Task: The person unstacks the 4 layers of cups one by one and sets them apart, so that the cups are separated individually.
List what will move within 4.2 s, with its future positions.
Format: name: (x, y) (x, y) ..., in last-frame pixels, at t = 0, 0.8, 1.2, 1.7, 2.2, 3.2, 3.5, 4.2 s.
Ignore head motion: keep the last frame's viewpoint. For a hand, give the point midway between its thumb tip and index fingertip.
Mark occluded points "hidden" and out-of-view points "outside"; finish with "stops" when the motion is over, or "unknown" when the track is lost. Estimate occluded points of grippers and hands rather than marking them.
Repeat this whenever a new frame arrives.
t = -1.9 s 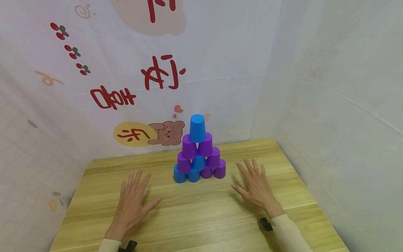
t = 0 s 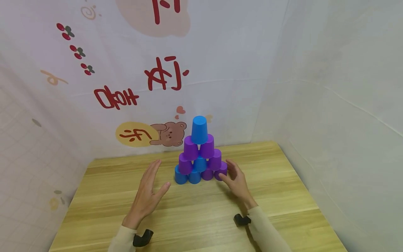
blue plastic cup: (200, 130) (200, 130) (200, 130) (200, 130) (200, 130) (200, 130) (200, 129) (189, 128)
left hand: (164, 173) (165, 170) (167, 159) (180, 142) (190, 129) (199, 124) (199, 123) (186, 124)

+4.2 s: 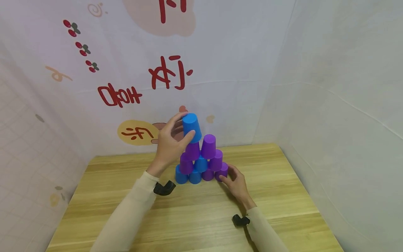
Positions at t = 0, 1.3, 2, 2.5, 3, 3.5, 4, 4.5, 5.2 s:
blue plastic cup: (192, 127) (157, 145) (149, 157) (152, 166) (152, 175) stops
left hand: (189, 123) (151, 141) (142, 154) (146, 164) (148, 172) (149, 176) stops

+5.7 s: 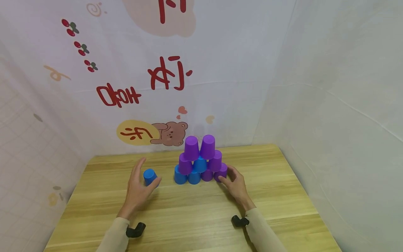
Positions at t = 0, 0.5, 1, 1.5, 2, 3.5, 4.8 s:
purple plastic cup: (191, 148) (191, 148) (191, 148) (191, 148) (192, 147) (190, 146) (168, 148)
left hand: (152, 168) (161, 159) (174, 151) (189, 147) (191, 145) (190, 143) (166, 145)

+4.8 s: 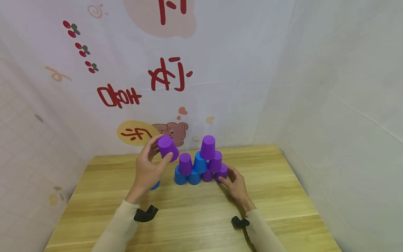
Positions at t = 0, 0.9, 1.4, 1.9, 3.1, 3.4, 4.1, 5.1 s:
purple plastic cup: (168, 148) (149, 156) (136, 161) (124, 166) (128, 175) (129, 176) (134, 179) (137, 180)
left hand: (166, 145) (145, 153) (131, 157) (120, 163) (124, 172) (126, 174) (130, 178) (133, 179)

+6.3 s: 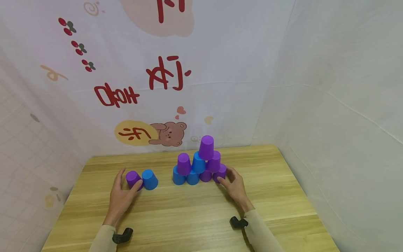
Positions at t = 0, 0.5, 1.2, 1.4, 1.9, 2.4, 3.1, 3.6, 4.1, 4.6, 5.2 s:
left hand: (130, 176) (132, 170) (152, 161) (159, 158) (174, 152) (186, 148) (202, 144) (207, 142) stops

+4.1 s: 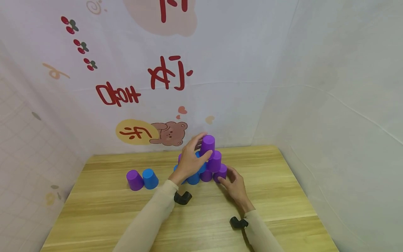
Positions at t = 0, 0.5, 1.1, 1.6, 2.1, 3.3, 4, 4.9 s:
purple plastic cup: (208, 146) (208, 146) (207, 146) (202, 146) (192, 150) (154, 155) (135, 156) (115, 165)
left hand: (209, 142) (209, 143) (208, 143) (202, 143) (190, 146) (149, 151) (128, 154) (108, 162)

